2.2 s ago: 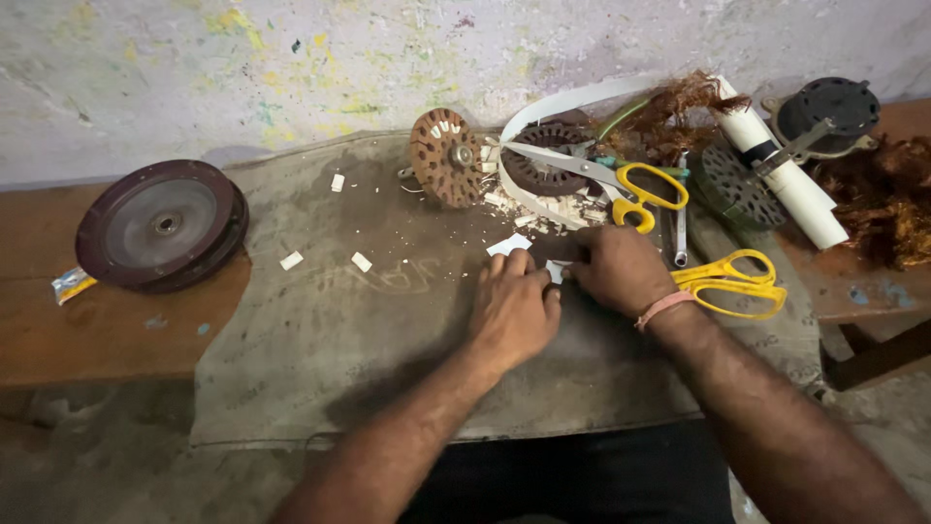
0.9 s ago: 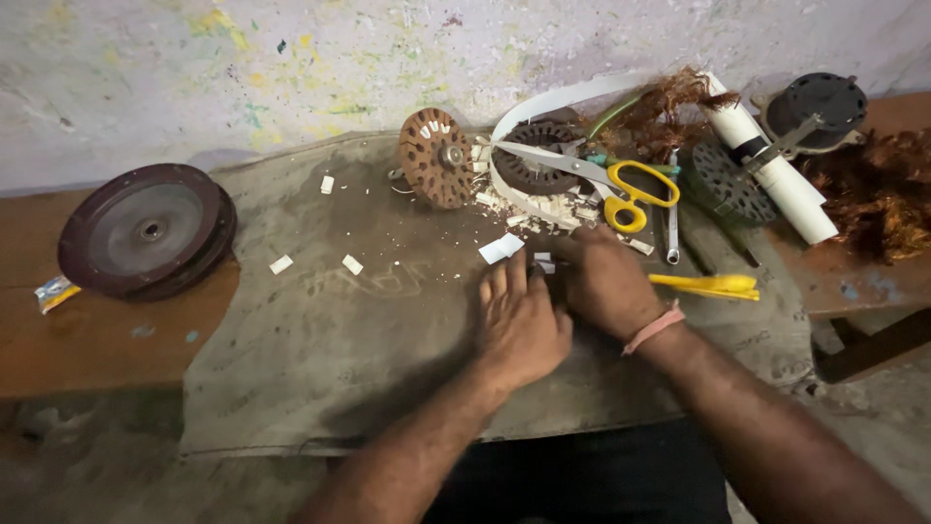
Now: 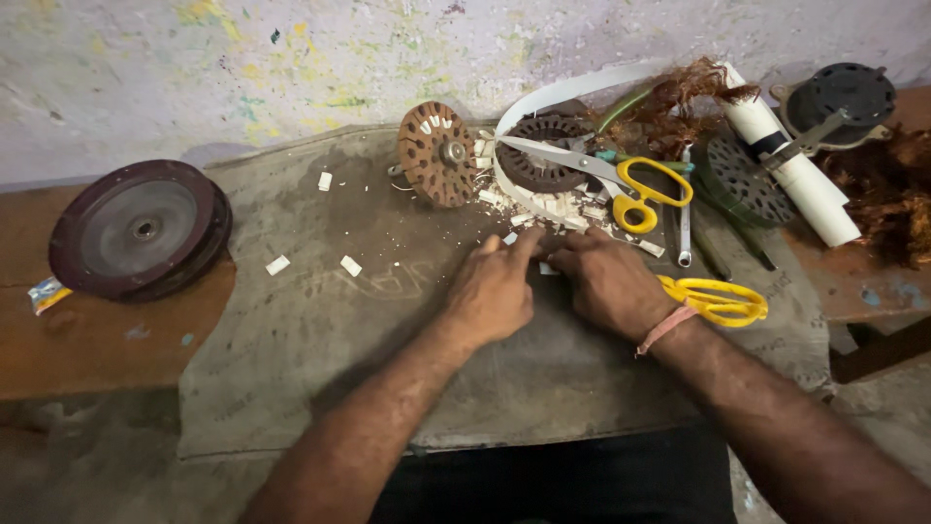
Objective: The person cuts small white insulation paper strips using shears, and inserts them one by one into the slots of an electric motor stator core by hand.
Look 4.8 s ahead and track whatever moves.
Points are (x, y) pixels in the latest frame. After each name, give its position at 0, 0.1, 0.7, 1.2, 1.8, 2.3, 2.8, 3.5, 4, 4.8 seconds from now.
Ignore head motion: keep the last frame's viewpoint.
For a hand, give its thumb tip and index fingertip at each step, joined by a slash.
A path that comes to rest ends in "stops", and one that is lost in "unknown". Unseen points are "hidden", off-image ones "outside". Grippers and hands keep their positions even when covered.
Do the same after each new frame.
large yellow-handled shears: (599, 169) (599, 169) (599, 169) (599, 169) (605, 174) (577, 133) (533, 153) (521, 162) stops
small white insulation paper piece: (547, 268) (546, 266) (549, 263) (546, 271) (541, 241) (504, 113) (494, 66) (477, 61) stops
left hand: (522, 285)/(535, 226) (520, 285)/(533, 226) (520, 287)/(530, 235) (535, 265)/(535, 241) (540, 238)/(529, 238) (505, 128)/(500, 102) (497, 68)/(492, 45) (482, 65)/(478, 48) stops
right hand: (579, 278)/(550, 264) (577, 283)/(547, 264) (582, 299)/(552, 276) (585, 311)/(558, 288) (639, 201)/(636, 183) (566, 213)/(581, 137) (543, 231)/(537, 174) (531, 239)/(527, 183) stops

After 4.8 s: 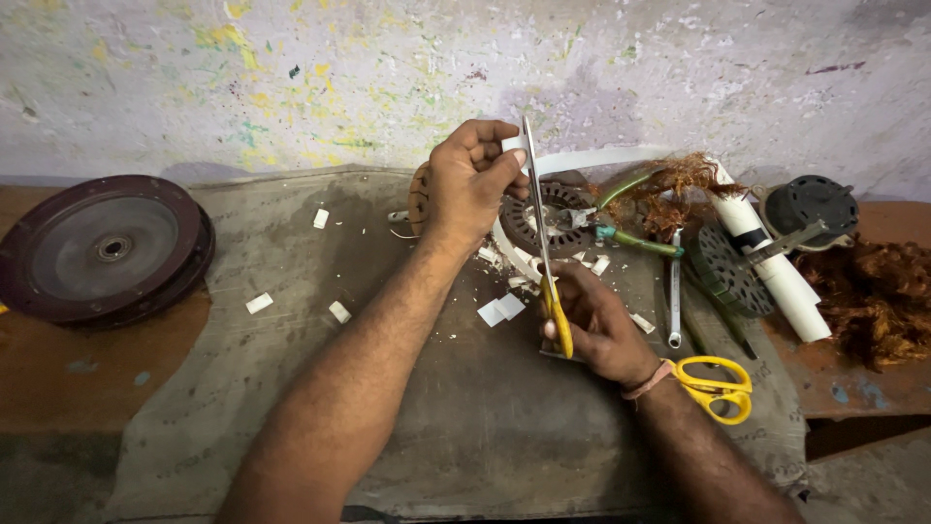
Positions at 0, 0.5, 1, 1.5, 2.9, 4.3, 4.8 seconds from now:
large yellow-handled shears: (544, 247) (549, 242) (621, 232) (607, 228) (593, 236) stops
small white insulation paper piece: (514, 148) (515, 147) (548, 185) (561, 240) (551, 357) stops
left hand: (519, 153)/(515, 136) (517, 153)/(515, 129) (542, 177)/(538, 168) (556, 236)/(560, 222) (540, 343)/(543, 313) (540, 351)/(539, 350) (539, 352)/(538, 352)
right hand: (544, 331)/(541, 272) (551, 326)/(553, 264) (638, 271)/(637, 251) (633, 248)/(623, 241) (561, 353)/(551, 333) (560, 359)/(559, 348) (564, 359)/(562, 354)

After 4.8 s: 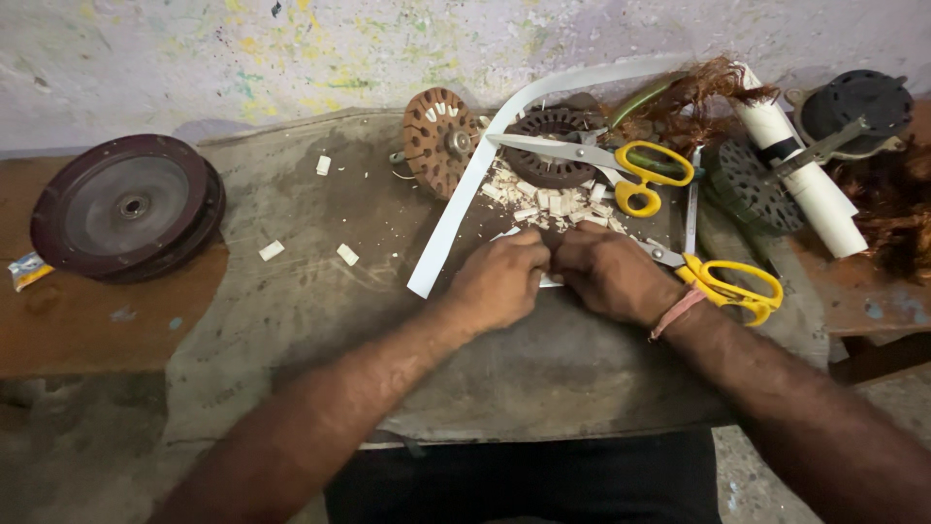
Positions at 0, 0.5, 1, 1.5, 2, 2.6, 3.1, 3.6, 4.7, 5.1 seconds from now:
yellow-handled scissors: (669, 258) (669, 258) (705, 280) (685, 272) (668, 285) (673, 291) stops
small white insulation paper piece: (550, 279) (554, 284) (560, 282) (555, 273) (561, 270) (565, 266) (565, 268) (562, 268) (559, 265) (555, 268)
left hand: (538, 273)/(536, 273) (531, 284)/(539, 284) (540, 290)/(548, 278) (568, 288)/(543, 282) (569, 298)/(550, 288) (571, 299)/(550, 283) (573, 300)/(552, 289) (580, 318)/(555, 282) (535, 274)/(554, 241) (552, 272)/(559, 242)
right hand: (566, 279)/(562, 274) (589, 298)/(566, 281) (610, 282)/(594, 260) (636, 251)/(621, 232) (599, 263)/(598, 247) (588, 271)/(576, 242) (593, 263)/(577, 241) (588, 304)/(574, 266) (603, 311)/(569, 279) (601, 310)/(577, 289)

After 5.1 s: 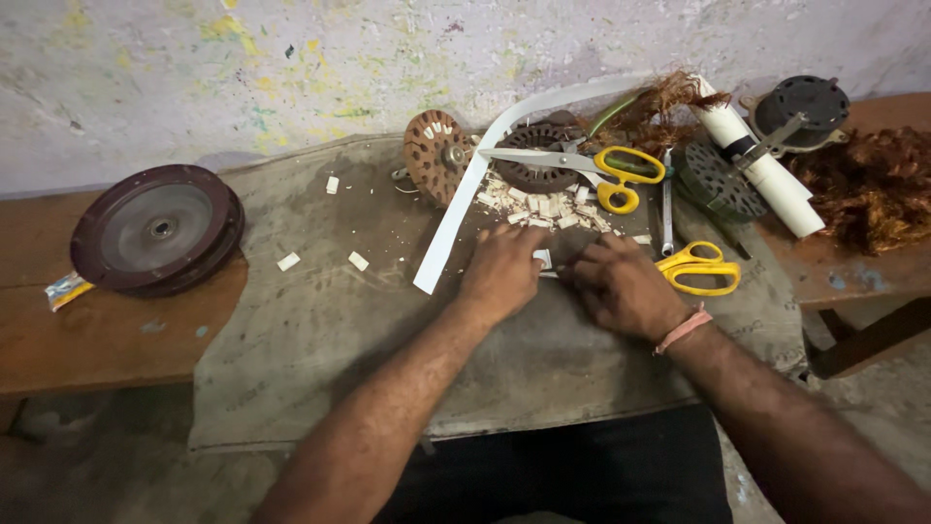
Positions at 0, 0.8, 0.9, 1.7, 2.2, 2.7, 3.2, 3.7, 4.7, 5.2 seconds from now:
rusty brown slotted stator core: (436, 156) (436, 156) (436, 156) (436, 156) (436, 156) (436, 156) (438, 161) (439, 165) (466, 171) (465, 171)
long white insulation paper strip: (493, 132) (497, 102) (492, 109) (470, 112) stops
small white insulation paper piece: (543, 259) (507, 82) (499, 78) (487, 120) (485, 129) (465, 119) (466, 124) (455, 144) stops
left hand: (541, 264)/(544, 235) (484, 106)/(488, 67) (478, 87)/(475, 62) (481, 115)/(478, 109) (474, 125)/(473, 120) (457, 122)/(456, 117) (454, 125)/(459, 117) (400, 95)/(424, 93) (445, 99)/(462, 99) (445, 99)/(464, 101)
right hand: (586, 291)/(563, 273) (514, 91)/(514, 69) (506, 85)/(505, 66) (496, 118)/(498, 112) (491, 128)/(500, 122) (466, 136)/(464, 106) (468, 134)/(473, 115) (456, 156)/(462, 139) (456, 151)/(461, 148) (453, 162)/(459, 152)

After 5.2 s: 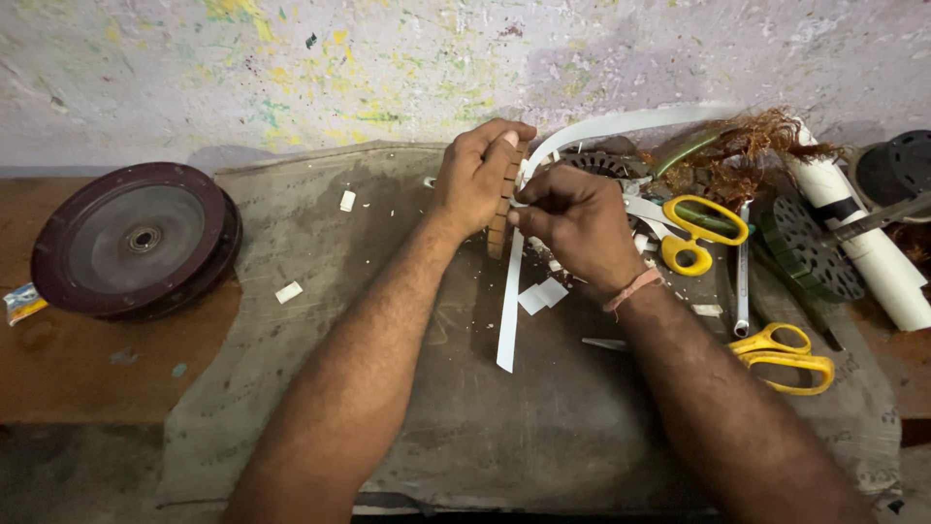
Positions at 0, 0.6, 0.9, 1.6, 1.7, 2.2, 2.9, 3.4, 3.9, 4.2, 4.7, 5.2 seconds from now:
left hand: (509, 136)/(530, 138) (510, 135)/(529, 137) (506, 136)/(528, 135) (507, 135)/(529, 135) (507, 135)/(528, 134) (505, 134)/(526, 134) (503, 134)/(526, 133) (504, 134)/(526, 133) (506, 132)/(525, 132) (507, 133)/(525, 133) (511, 133)/(518, 109) (514, 167)/(500, 171)
right hand: (514, 218)/(524, 208) (513, 218)/(535, 206) (510, 220)/(534, 205) (527, 221)/(524, 208) (526, 216)/(525, 208) (516, 210)/(528, 203) (510, 213)/(526, 199) (520, 210)/(533, 201) (521, 209)/(534, 200) (519, 210)/(534, 201) (518, 217)/(539, 174) (500, 249)/(529, 134)

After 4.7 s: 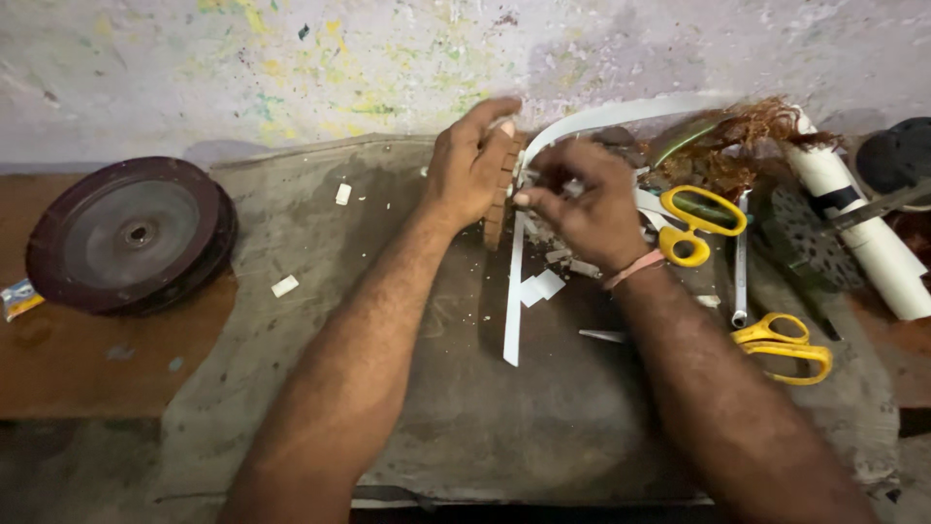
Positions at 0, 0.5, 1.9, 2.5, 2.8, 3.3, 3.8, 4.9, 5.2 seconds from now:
rusty brown slotted stator core: (499, 191) (509, 186) (505, 181) (508, 185) (505, 183) (505, 182) (501, 185) (479, 166) (478, 166)
small white insulation paper piece: (511, 191) (521, 184) (516, 176) (518, 180) (516, 177) (517, 174) hidden (466, 145) hidden
left hand: (504, 123)/(512, 99) (508, 158)/(494, 161) (507, 173)/(496, 172) (511, 176)/(499, 178) (509, 171)/(497, 180) (507, 172)/(498, 176) (501, 170)/(489, 175) (460, 134)/(450, 151) (465, 144)/(448, 148)
right hand: (511, 208)/(532, 164) (494, 240)/(522, 124) (509, 208)/(528, 117) (519, 181)/(531, 128) (517, 181)/(528, 124) (516, 178)/(526, 121) (520, 179)/(526, 123) (483, 197)/(497, 118) (490, 193)/(504, 154)

